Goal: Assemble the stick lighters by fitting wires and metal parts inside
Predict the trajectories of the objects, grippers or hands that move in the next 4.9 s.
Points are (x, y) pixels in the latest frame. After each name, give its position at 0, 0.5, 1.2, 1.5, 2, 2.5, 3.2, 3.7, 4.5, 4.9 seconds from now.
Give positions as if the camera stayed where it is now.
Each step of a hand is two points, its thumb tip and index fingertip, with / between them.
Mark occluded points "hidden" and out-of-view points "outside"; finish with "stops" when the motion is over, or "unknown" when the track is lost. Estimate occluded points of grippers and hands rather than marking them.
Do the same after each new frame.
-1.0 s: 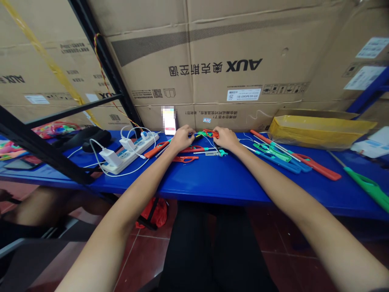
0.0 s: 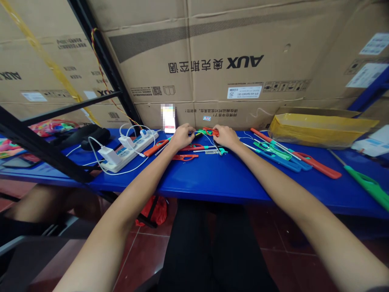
left hand: (193, 133)/(197, 134) (193, 133)/(196, 134) (192, 136)/(195, 136) (196, 136)/(198, 138) (213, 148)/(217, 153) (189, 130)/(191, 130) (189, 133)/(191, 131) (193, 134)/(195, 133) (190, 136)/(193, 137) (189, 137)/(189, 139)
right hand: (215, 136)/(213, 132) (215, 136)/(213, 131) (218, 135)/(216, 131) (218, 136)/(216, 132) (215, 136)/(212, 132) (216, 137)/(214, 133) (213, 137)/(209, 133) (200, 139)/(196, 137) (202, 138)/(200, 138) (204, 136)/(201, 137)

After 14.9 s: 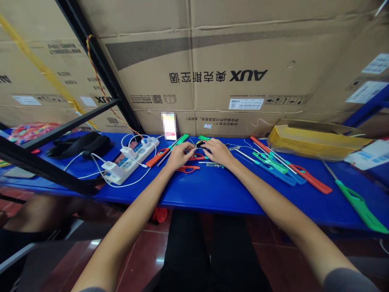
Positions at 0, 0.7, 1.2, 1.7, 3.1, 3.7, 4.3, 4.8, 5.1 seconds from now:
left hand: (195, 149)/(194, 149) (193, 147)/(193, 148) (189, 145)/(188, 145) (188, 147)/(187, 146) (192, 148)/(193, 150) (192, 148)/(193, 150) (192, 148)/(194, 149) stops
right hand: (204, 150)/(199, 147) (206, 147)/(200, 145) (208, 147)/(202, 143) (206, 147)/(202, 146) (208, 147)/(204, 144) (207, 146)/(207, 148) stops

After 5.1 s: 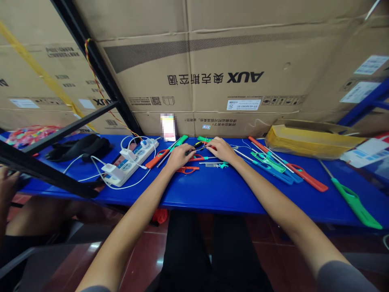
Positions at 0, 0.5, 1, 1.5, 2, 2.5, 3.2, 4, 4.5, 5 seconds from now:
left hand: (195, 152)/(196, 152) (195, 151)/(196, 151) (196, 151)/(197, 152) (196, 151)/(197, 153) (197, 151)/(197, 152) (197, 151)/(198, 152) (197, 151)/(195, 152) (191, 147)/(192, 146) stops

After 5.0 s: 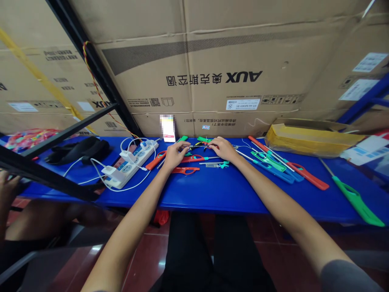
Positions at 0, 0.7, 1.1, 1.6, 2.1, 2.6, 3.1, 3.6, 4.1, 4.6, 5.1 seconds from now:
red lighter body with metal tube: (195, 159) (195, 159) (195, 159) (195, 159) (195, 159) (195, 159) (195, 159) (195, 159) (195, 159) (196, 160) (195, 151)
left hand: (189, 148)/(190, 146) (188, 148)/(189, 149) (188, 148)/(188, 149) (187, 148)/(188, 149) (188, 147)/(188, 149) (188, 147)/(188, 148) (188, 147)/(188, 148) (188, 147)/(188, 149) (187, 147)/(188, 149) (193, 164)/(193, 160) (190, 152)/(191, 151)

